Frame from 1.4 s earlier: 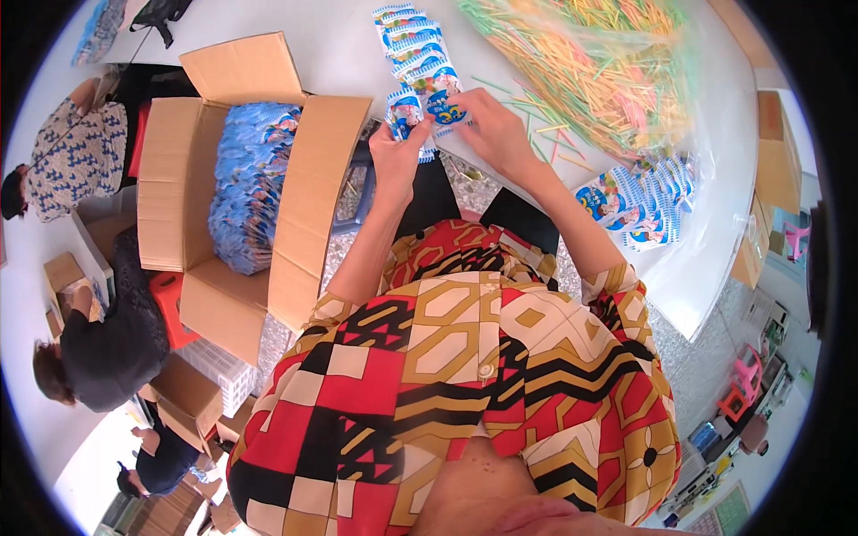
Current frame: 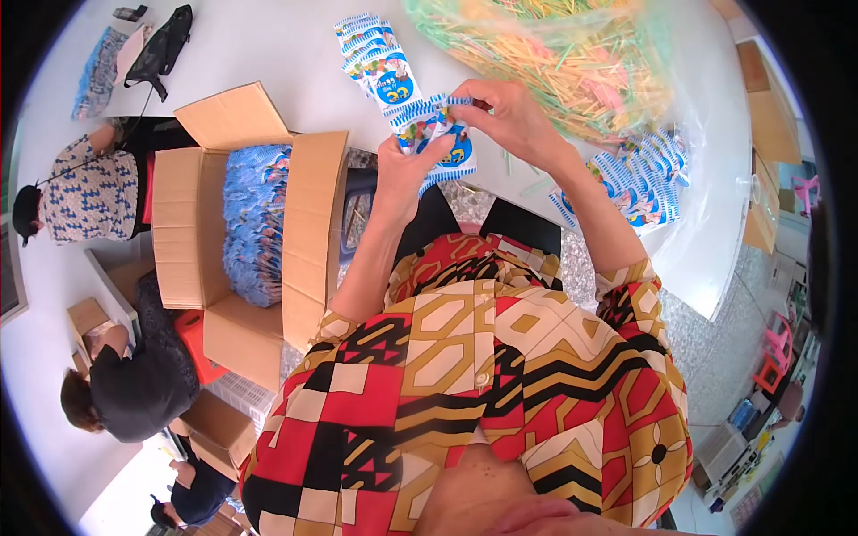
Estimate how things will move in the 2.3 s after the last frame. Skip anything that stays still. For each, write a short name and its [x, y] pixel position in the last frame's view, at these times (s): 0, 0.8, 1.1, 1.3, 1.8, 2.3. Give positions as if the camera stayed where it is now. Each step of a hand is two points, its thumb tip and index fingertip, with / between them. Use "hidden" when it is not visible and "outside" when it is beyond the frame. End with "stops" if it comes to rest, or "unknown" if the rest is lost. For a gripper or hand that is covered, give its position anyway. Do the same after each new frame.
bunch of blue and white candy packets: [434, 137] [434, 142] [408, 135] [414, 136] [422, 143] [424, 145]
small bunch of colored candy straws: [513, 127] [513, 127] [513, 127] [515, 131] [503, 114] [480, 114]
left hand: [449, 139]/[443, 120] [451, 154]/[440, 134] [432, 141]/[418, 120] [434, 143]/[419, 121] [441, 151]/[426, 127] [442, 153]/[430, 131]
right hand: [454, 117]/[456, 113] [465, 157]/[463, 143] [529, 118]/[532, 108] [525, 163]/[546, 129] [519, 148]/[534, 118] [498, 132]/[499, 107]

